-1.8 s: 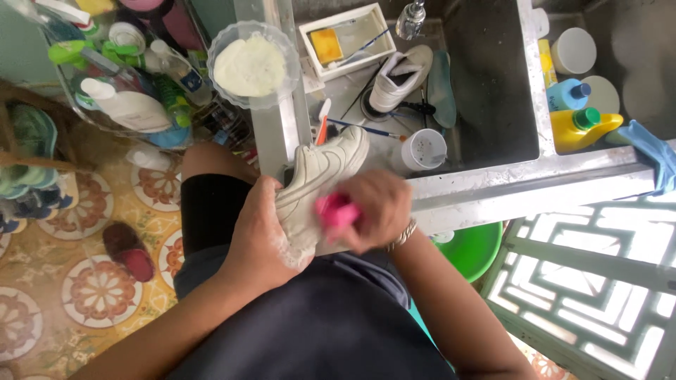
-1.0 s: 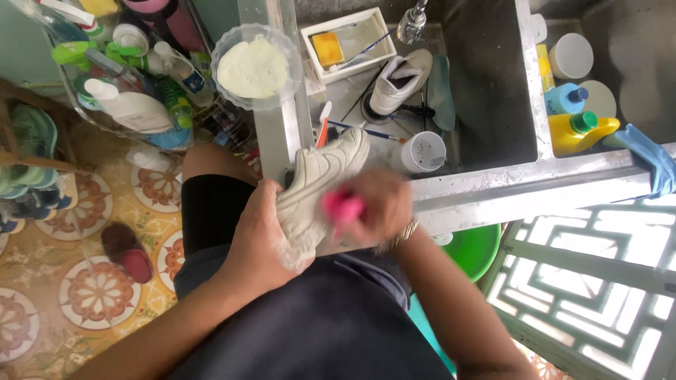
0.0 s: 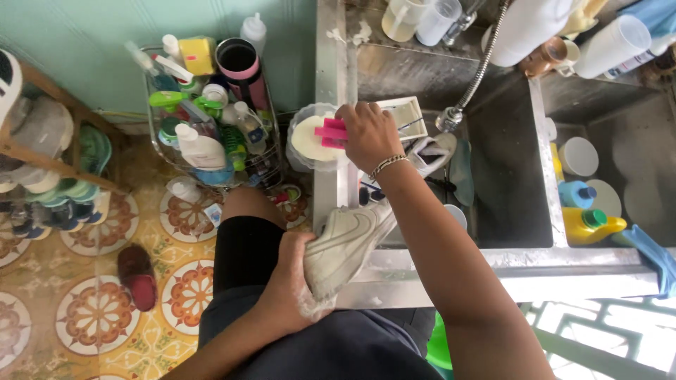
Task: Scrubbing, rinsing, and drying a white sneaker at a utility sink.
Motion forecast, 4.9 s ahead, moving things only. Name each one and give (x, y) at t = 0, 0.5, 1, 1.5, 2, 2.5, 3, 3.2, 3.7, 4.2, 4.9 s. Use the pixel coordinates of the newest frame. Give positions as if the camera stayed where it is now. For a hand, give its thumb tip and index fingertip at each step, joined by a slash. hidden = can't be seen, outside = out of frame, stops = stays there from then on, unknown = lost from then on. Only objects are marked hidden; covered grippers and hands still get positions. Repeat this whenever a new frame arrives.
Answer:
pink scrub brush: (332, 133) (354, 124) (446, 238) (388, 262) (410, 243) (406, 253) (378, 272) (415, 245) (405, 257) (387, 266) (384, 266)
left hand: (334, 291)/(313, 235) (333, 287)/(316, 220) (329, 283)/(320, 229) (337, 277)/(340, 228) (335, 280)/(337, 231) (333, 285)/(337, 239) (324, 284)/(329, 240) (334, 287)/(336, 242) (331, 293)/(335, 241) (332, 287)/(338, 239) (326, 283)/(330, 237)
right hand: (343, 134)/(341, 117) (353, 124)/(361, 115) (440, 237)/(434, 222) (383, 268)/(401, 241) (394, 255)/(406, 245) (395, 265)/(405, 250) (378, 274)/(391, 256) (399, 260)/(409, 249) (397, 269)/(409, 251) (390, 264)/(404, 248) (380, 271)/(390, 248)

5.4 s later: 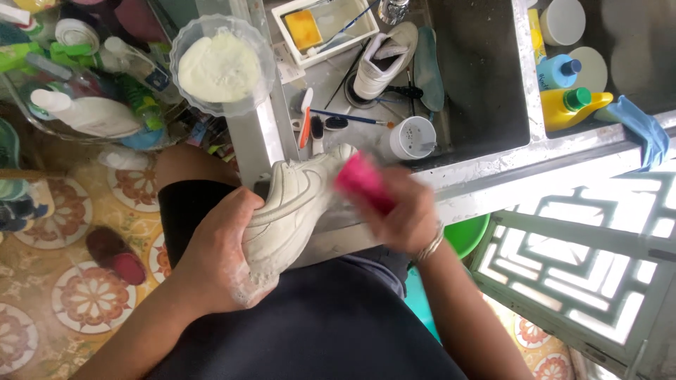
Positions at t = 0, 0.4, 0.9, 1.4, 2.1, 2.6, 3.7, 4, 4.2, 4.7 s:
white sneaker: (289, 215) (289, 212) (283, 215) (278, 211) (287, 215) (289, 213) (257, 207) (261, 209) (257, 205) (373, 224)
pink scrub brush: (363, 184) (343, 218) (384, 172) (356, 200) (416, 144) (433, 132) (380, 192) (397, 188) (376, 199) (474, 216)
left hand: (275, 260)/(263, 210) (271, 263)/(263, 210) (253, 268)/(243, 216) (248, 267)/(238, 219) (231, 241)/(234, 156) (277, 242)/(318, 176) (334, 213)/(334, 200) (343, 214)/(337, 208) (349, 211)/(339, 197) (414, 253)/(428, 212)
right hand: (348, 201)/(355, 182) (341, 222)/(346, 192) (368, 192)/(384, 183) (353, 214)/(365, 187) (408, 148)/(428, 137) (425, 130)/(439, 135) (381, 195)/(390, 181) (393, 192)/(402, 175) (380, 205)/(386, 185) (488, 223)/(467, 195)

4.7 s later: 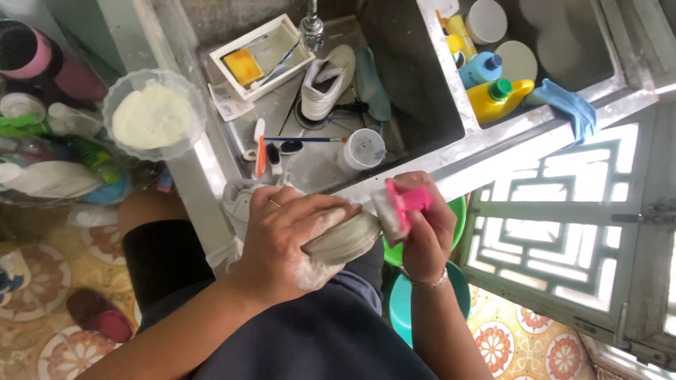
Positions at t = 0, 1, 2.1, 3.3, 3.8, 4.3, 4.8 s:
white sneaker: (306, 230) (264, 216) (318, 222) (287, 212) (278, 234) (264, 221) (245, 240)
pink scrub brush: (401, 207) (362, 228) (399, 222) (325, 259) (341, 231) (285, 273) (301, 221)
white shoelace: hidden hidden hidden (285, 195) (261, 215) (243, 219) (227, 227)
left hand: (352, 251)/(354, 211) (379, 233)/(348, 232) (368, 241)/(355, 233) (332, 271)/(316, 245) (296, 272)/(286, 249) (273, 290)/(259, 266) (233, 295)/(213, 275)
right hand: (411, 212)/(395, 189) (364, 223)/(373, 202) (393, 227)/(410, 199) (320, 257)/(328, 228) (332, 234)/(342, 208) (272, 280)/(281, 243) (304, 210)/(304, 207)

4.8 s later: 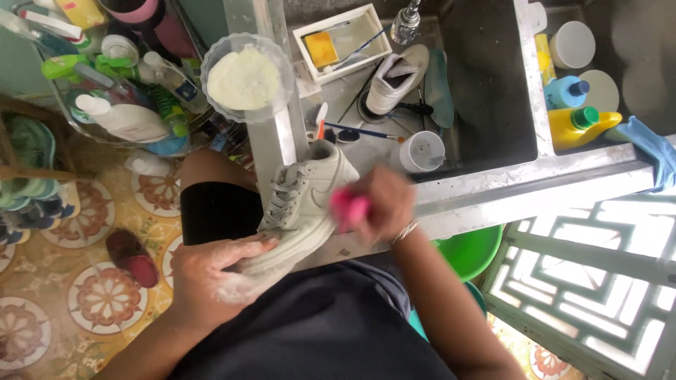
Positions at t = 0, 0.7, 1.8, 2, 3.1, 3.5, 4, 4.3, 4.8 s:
white sneaker: (296, 216) (289, 210) (401, 100) (405, 98) (405, 101) (395, 108) (367, 131) (367, 133) (377, 112)
pink scrub brush: (348, 209) (357, 163) (365, 161) stops
white shoelace: (282, 201) (275, 189) hidden hidden hidden hidden hidden hidden hidden
left hand: (277, 266)/(263, 243) (254, 256)/(250, 229) outside outside (350, 44)/(356, 43) (342, 13)/(379, 35) (391, 6)/(409, 37) (399, 8)/(414, 38) (407, 10)/(419, 25)
right hand: (355, 198)/(355, 195) (338, 174)/(339, 134) (408, 86)/(436, 84) (411, 83)/(438, 85) (414, 81)/(439, 86) (405, 85)/(423, 94) (384, 100)/(376, 99) (388, 96)/(379, 95) (410, 74)/(395, 81)

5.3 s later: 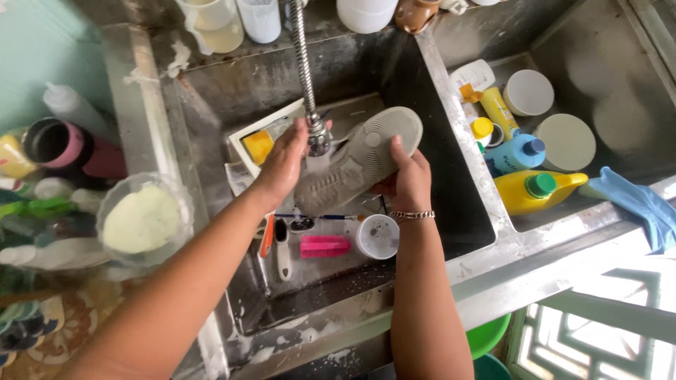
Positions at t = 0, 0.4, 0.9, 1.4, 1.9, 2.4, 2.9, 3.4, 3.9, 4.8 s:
white sneaker: (357, 164) (388, 157) (392, 185) (390, 175) (357, 242) (293, 283) (241, 312) (197, 344) (194, 354) (197, 359)
white shoelace: hidden hidden (405, 141) (406, 134) (348, 227) (308, 283) (254, 306) (235, 305) (225, 322) (267, 317)
left hand: (299, 124)/(327, 125) (324, 105)/(321, 98) (310, 45)/outside (288, 150)/(267, 145) (332, 344)/(312, 332) outside/(268, 372) outside outside outside outside
right hand: (397, 137)/(384, 141) (458, 133)/(432, 130) (454, 149)/(436, 135) (451, 143)/(435, 130) (372, 192)/(372, 180) (289, 334)/(311, 313) (250, 354)/(274, 315) (272, 338)/(276, 328) (259, 329)/(268, 329) (299, 284)/(318, 289)

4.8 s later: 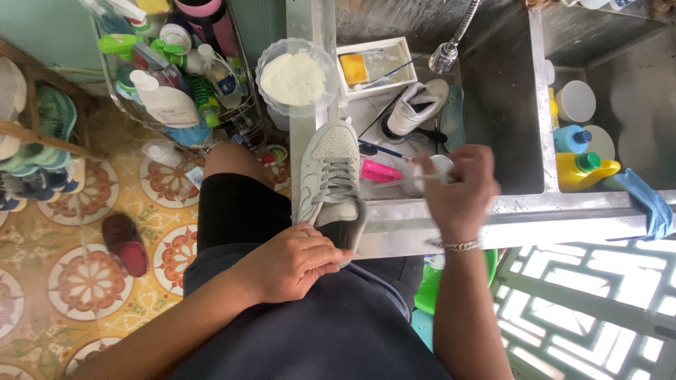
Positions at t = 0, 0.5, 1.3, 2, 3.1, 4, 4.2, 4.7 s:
white sneaker: (331, 188) (328, 190) (335, 197) (338, 197) (329, 205) (334, 204) (346, 200) (342, 211)
white shoelace: (380, 182) (332, 179) (262, 160) (340, 184) (406, 199) (343, 212) (347, 216) (354, 224)
left hand: (338, 271)/(351, 257) (316, 206)/(300, 188) (217, 126)/(211, 131) (335, 205)/(322, 192) (307, 207)/(321, 180) (318, 217)/(322, 204) (318, 219)/(325, 205) (323, 236)/(322, 222)
right hand: (424, 158)/(441, 165) (343, 233)/(362, 218) (364, 231)/(379, 208) (365, 198)/(365, 195) (493, 175)/(500, 182) (365, 234)/(385, 197) (372, 244)/(394, 217) (380, 234)/(405, 209)

